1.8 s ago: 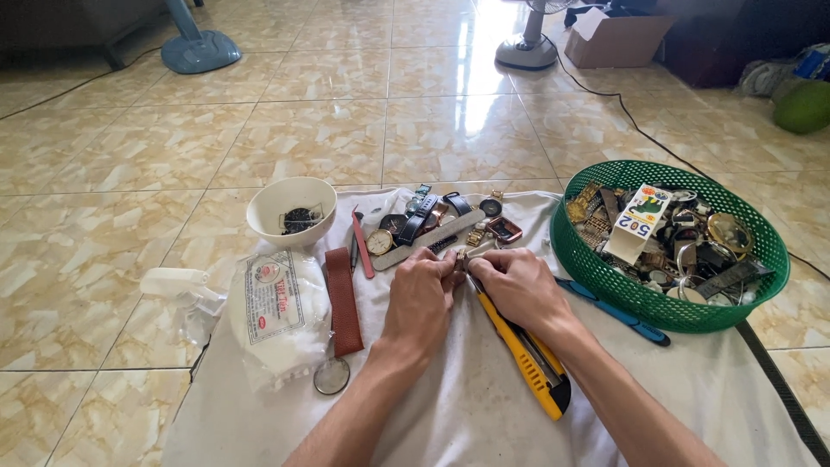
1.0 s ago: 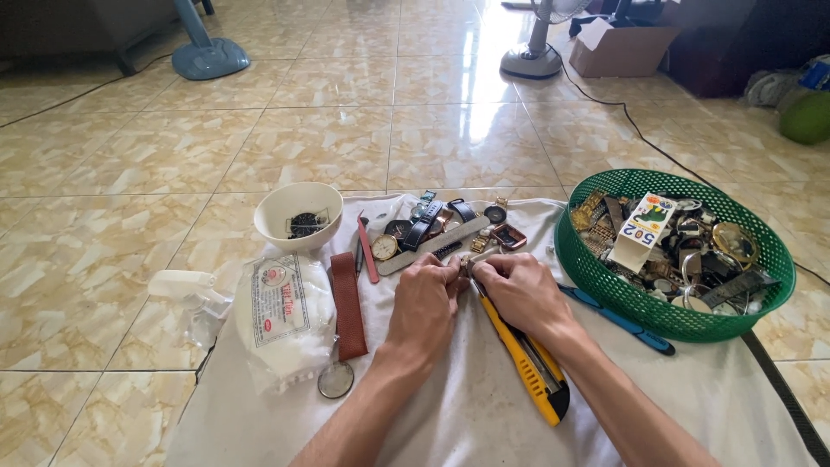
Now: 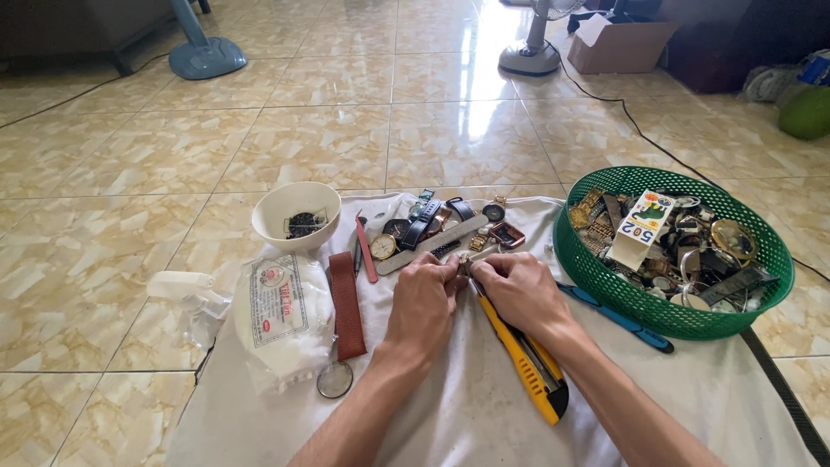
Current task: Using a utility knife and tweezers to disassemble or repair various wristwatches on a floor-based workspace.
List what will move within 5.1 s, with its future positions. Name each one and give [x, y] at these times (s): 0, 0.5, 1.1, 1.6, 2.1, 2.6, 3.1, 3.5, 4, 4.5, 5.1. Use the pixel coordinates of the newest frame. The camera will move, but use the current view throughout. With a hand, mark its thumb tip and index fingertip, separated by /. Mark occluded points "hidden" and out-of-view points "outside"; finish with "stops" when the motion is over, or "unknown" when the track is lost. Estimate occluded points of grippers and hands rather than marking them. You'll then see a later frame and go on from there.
right hand: [474, 267]/[471, 291] [475, 269]/[472, 295] [483, 269]/[478, 288] [485, 281]/[485, 289] [489, 277]/[482, 287] [481, 278]/[479, 295] [480, 270]/[477, 287] stops

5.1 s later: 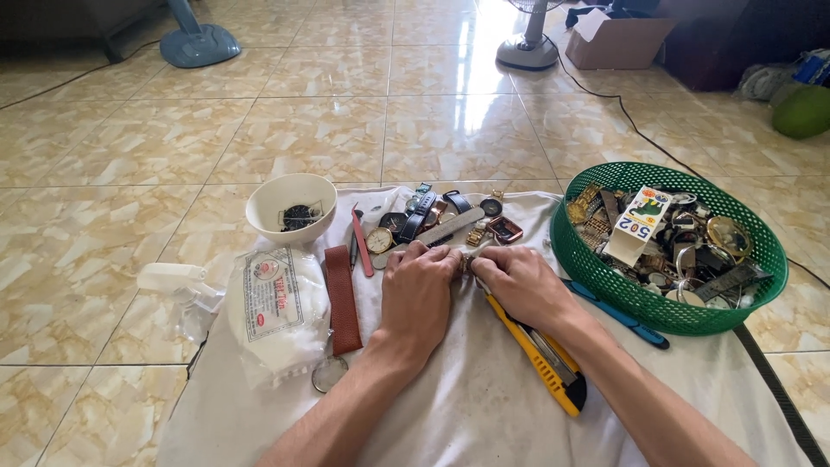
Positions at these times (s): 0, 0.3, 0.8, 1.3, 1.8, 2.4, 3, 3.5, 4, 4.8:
yellow and black utility knife: [533, 344] [530, 345] [529, 343] [530, 345] [525, 345] [529, 347] [522, 347] [514, 337] [521, 336] [529, 337]

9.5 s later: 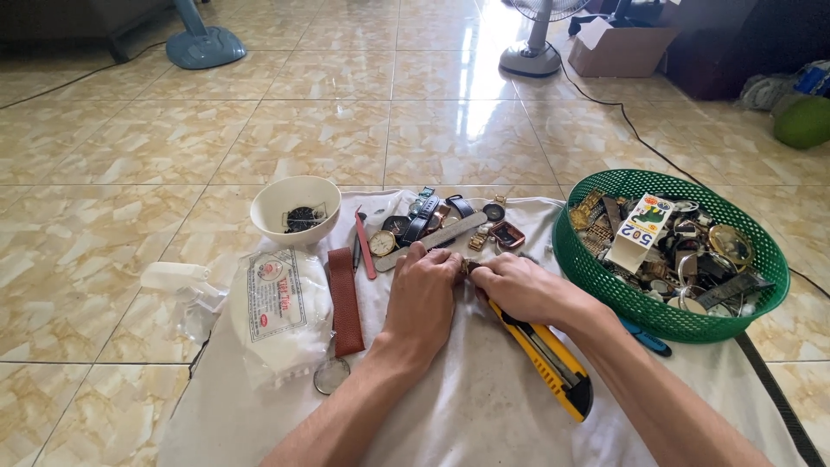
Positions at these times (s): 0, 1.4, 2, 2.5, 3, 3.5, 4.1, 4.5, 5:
yellow and black utility knife: [538, 348] [528, 350] [536, 353] [528, 352] [536, 350] [526, 353] [521, 357] [539, 344] [533, 354]

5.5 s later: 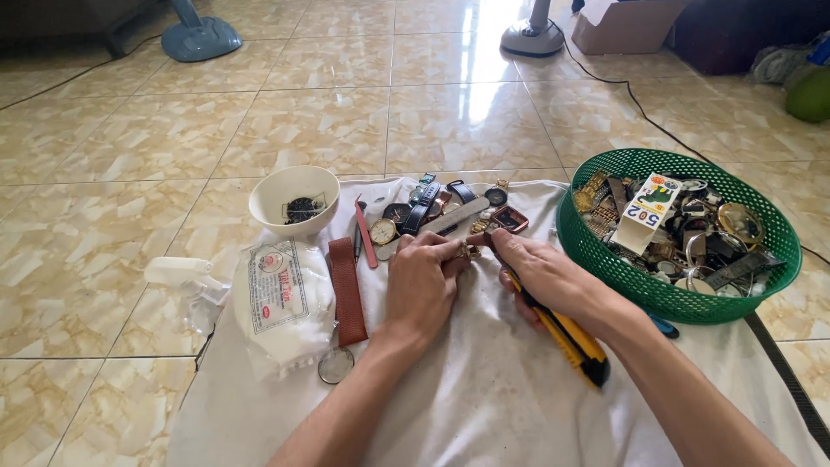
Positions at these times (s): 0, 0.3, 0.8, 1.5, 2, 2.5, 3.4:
yellow and black utility knife: [550, 317] [580, 333] hidden hidden hidden [564, 343] [549, 341]
right hand: [502, 230]/[507, 282] [493, 265]/[486, 246] [480, 267]/[471, 245] [477, 265]/[468, 251] [471, 266]/[463, 259] [478, 261]/[464, 247] [477, 264]/[462, 257]

